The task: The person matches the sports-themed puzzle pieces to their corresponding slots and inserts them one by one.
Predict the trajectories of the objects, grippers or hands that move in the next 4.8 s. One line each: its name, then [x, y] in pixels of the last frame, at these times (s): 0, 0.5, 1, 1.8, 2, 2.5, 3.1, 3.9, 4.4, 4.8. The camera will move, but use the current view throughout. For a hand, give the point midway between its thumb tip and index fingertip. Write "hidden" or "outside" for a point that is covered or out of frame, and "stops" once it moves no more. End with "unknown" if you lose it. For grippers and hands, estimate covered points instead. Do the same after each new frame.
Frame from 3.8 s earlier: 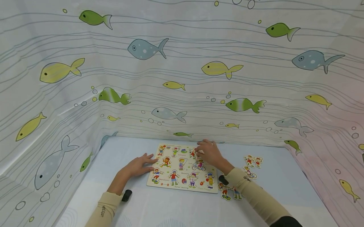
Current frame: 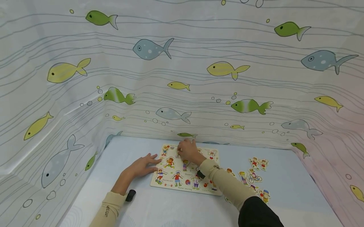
right hand: [174, 153] [173, 153] [178, 149] [186, 152] [189, 153] [203, 153] [215, 153] [227, 154] [236, 155] [243, 156]

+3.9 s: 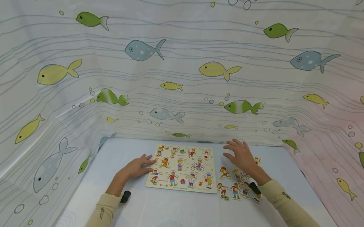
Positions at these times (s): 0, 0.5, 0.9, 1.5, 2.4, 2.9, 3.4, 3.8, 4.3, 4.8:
puzzle piece of soccer player in red shirt: [247, 161] [247, 161] [247, 161] [247, 161] [248, 160] [248, 160] [248, 160] [247, 160] [243, 157] [240, 155]
right hand: [221, 153] [229, 153] [236, 154] [241, 156] [245, 160] [245, 160] [246, 160] [245, 159] [241, 155] [238, 153]

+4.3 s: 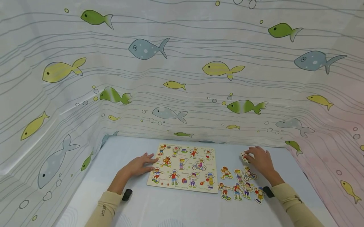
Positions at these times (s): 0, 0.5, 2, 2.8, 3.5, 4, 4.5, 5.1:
puzzle piece of soccer player in red shirt: [245, 158] [242, 155] [222, 153] [210, 154] [202, 154] [197, 154] [194, 153] [193, 153]
right hand: [243, 156] [240, 153] [220, 151] [208, 152] [199, 152] [195, 153] [191, 152] [189, 153]

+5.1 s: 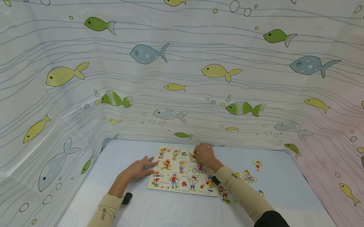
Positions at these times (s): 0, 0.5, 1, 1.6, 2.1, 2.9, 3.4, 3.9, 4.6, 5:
right hand: [189, 156] [189, 156] [189, 155] [193, 157] [196, 158] [206, 159] [214, 160] [220, 160] [230, 161] [238, 161]

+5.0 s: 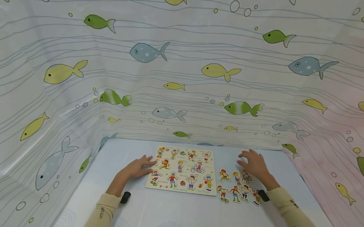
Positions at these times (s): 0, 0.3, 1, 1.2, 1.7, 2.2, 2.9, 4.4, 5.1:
puzzle piece of racket player in red and white: hidden hidden [255, 163] [255, 163] [256, 164] [256, 165] [256, 165] [242, 158] [234, 156]
right hand: [236, 161] [240, 160] [249, 163] [250, 164] [254, 166] [255, 166] [255, 166] [240, 158] [232, 155]

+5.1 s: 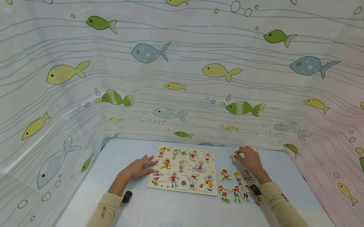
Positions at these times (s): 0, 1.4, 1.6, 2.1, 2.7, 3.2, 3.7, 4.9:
puzzle piece of racket player in red and white: [235, 156] [216, 156] [213, 157] [210, 156] stops
right hand: [233, 156] [213, 156] [210, 156] [207, 157] [204, 158] [203, 158] [205, 157] [213, 160]

